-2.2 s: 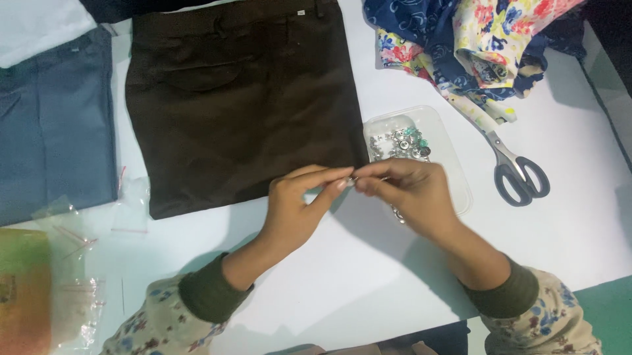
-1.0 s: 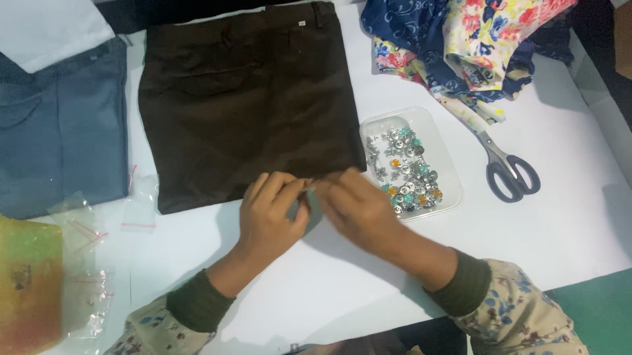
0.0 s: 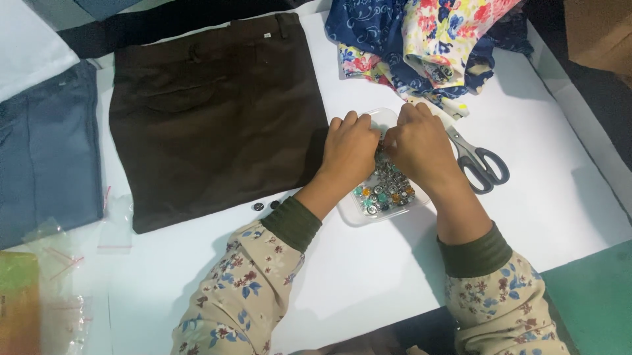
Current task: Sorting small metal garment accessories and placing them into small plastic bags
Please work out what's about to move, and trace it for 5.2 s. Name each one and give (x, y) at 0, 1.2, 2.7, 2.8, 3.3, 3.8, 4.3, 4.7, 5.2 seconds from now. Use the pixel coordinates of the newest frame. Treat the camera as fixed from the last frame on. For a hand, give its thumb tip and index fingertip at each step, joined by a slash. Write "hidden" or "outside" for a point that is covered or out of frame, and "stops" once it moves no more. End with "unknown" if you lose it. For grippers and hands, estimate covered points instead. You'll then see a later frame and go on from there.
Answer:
round metal button: hidden (326, 158) hidden hidden (258, 216) stops
round metal button: hidden (333, 154) hidden hidden (274, 210) stops
left hand: (368, 146)/(371, 144) (322, 157)/(322, 157) (274, 224)/(275, 221) (289, 221)/(290, 217) (367, 177)/(370, 171) (366, 171)/(367, 172) (360, 172)/(360, 176) (361, 175)/(358, 174) (364, 181)/(359, 180)
right hand: (388, 148)/(388, 145) (334, 153)/(338, 156) (283, 208)/(277, 205) (301, 188)/(293, 183) (389, 153)/(382, 145) (399, 145)/(395, 136) (377, 142)/(378, 134) (378, 145)/(377, 139) (378, 153)/(380, 148)

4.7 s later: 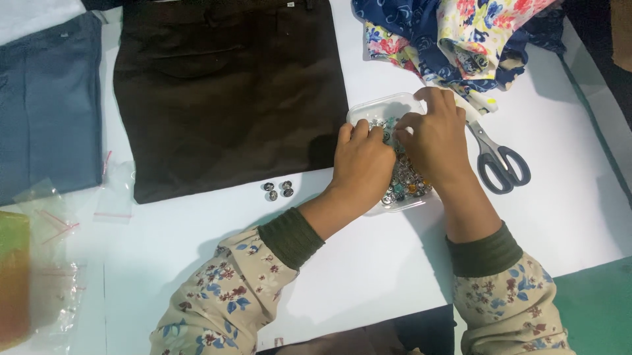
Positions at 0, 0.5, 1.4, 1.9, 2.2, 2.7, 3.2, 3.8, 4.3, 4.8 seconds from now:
round metal button: hidden hidden hidden hidden hidden (389, 134) (315, 196) (291, 197) stops
left hand: (382, 164)/(380, 163) (384, 170)/(379, 169) (387, 168)/(387, 163) (393, 143)/(400, 138) (384, 147)/(395, 139) (388, 130)/(392, 125) (284, 194)/(295, 179) (277, 213)/(276, 199) (278, 211)/(277, 197) (291, 215)/(293, 208)
right hand: (403, 135)/(403, 128) (402, 143)/(405, 138) (412, 138)/(407, 129) (397, 161)/(397, 159) (391, 200)/(383, 194) (394, 147)/(393, 143) (316, 196)/(313, 187) (292, 200)/(290, 197) (293, 202)/(290, 197) (299, 197)/(292, 192)

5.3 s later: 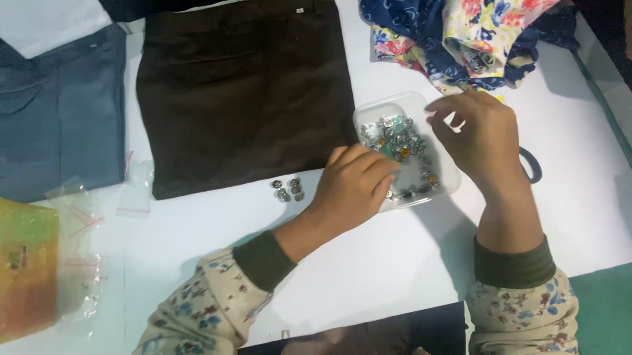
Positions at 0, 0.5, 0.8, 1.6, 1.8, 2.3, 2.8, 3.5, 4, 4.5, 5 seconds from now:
round metal button: hidden hidden hidden hidden hidden (406, 127) (405, 122) (303, 194) (294, 206) (292, 210) (292, 210)
round metal button: hidden hidden hidden hidden hidden (412, 128) (410, 123) (307, 190) (302, 204) (307, 208) (307, 208)
left hand: (388, 174)/(396, 169) (407, 158)/(413, 152) (410, 152)/(414, 150) (398, 153)/(396, 151) (401, 147)/(396, 148) (407, 135)/(416, 117) (407, 132)/(407, 113) (297, 198)/(297, 183) (288, 213)/(289, 202) (267, 204)/(262, 197) (111, 270)/(105, 265)
right hand: (434, 115)/(429, 113) (436, 156)/(430, 144) (431, 153)/(428, 145) (425, 156)/(425, 150) (426, 158)/(428, 154) (415, 124)/(416, 121) (409, 121)/(411, 119) (307, 196)/(308, 191) (300, 203)/(301, 201) (295, 206)/(294, 201) (151, 301)/(148, 302)

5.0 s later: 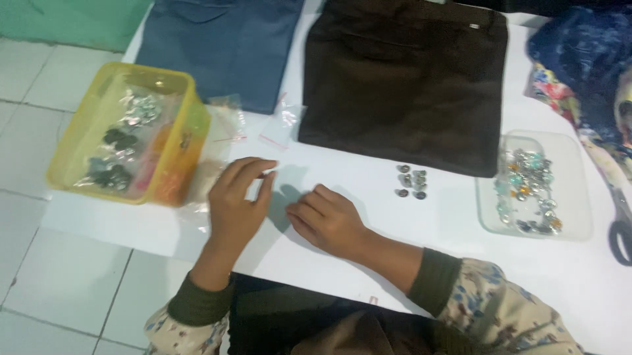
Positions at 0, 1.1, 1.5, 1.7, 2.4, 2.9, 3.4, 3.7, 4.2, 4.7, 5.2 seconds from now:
small clear zip bag: (200, 197) (213, 186) (235, 173) (311, 144) (400, 149) (397, 158) (395, 166) (391, 172) (389, 167) (371, 152) (377, 158)
left hand: (271, 171)/(276, 164) (219, 187)/(207, 172) (251, 157)/(239, 145) (308, 139)/(299, 124) (410, 145)/(412, 136) (395, 145)/(390, 149) (410, 159)/(396, 151) (399, 171)/(409, 127) (388, 167)/(399, 135) (377, 147)/(379, 119) (385, 158)/(385, 128)
right hand: (287, 211)/(287, 210) (223, 173)/(225, 169) (260, 167)/(267, 163) (312, 156)/(330, 133) (419, 144)/(419, 117) (420, 148)/(422, 140) (409, 156)/(413, 156) (412, 157)/(412, 160) (408, 155)/(406, 151) (408, 186)/(405, 185) (406, 193)/(407, 190)

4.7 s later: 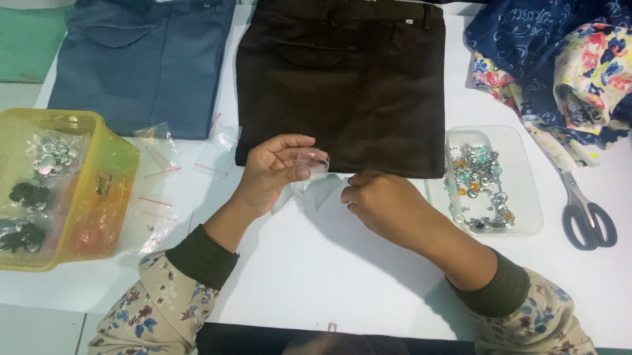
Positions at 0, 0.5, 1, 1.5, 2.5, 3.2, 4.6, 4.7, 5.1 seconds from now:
small clear zip bag: (312, 176) (318, 181) (329, 194) (328, 186) stops
round metal button: (356, 194) (356, 194) (356, 194) (356, 194) (356, 194) hidden (353, 167) (354, 154) hidden
round metal button: (350, 206) (353, 211) (344, 183) hidden hidden hidden hidden hidden hidden
left hand: (312, 173)/(313, 140) (322, 184)/(320, 150) (339, 205)/(337, 161) (331, 186)/(326, 152) (339, 195)/(334, 157) (333, 183)/(327, 151) stops
right hand: (358, 205)/(355, 204) (353, 216)/(354, 211) (346, 186)/(342, 179) (361, 196)/(360, 193) (350, 173)/(350, 162) (357, 190)/(358, 191) (357, 170)/(356, 164) (359, 160)/(358, 155) (347, 165)/(343, 158)

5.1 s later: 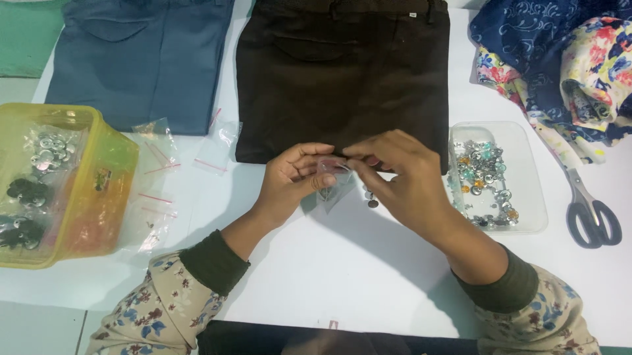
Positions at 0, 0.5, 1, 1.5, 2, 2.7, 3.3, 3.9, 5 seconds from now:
round metal button: (371, 181) (371, 181) (354, 154) hidden hidden hidden hidden hidden hidden
round metal button: (370, 195) (370, 195) (370, 195) (370, 195) (370, 195) (370, 195) (373, 197) (354, 163) hidden
right hand: (349, 161)/(345, 154) (379, 175)/(380, 182) (362, 155)/(361, 150) (377, 181)/(380, 179) (375, 188)/(380, 194) (354, 168)/(348, 159) (383, 192)/(388, 201) (362, 167)/(361, 162) (368, 196)/(373, 197)

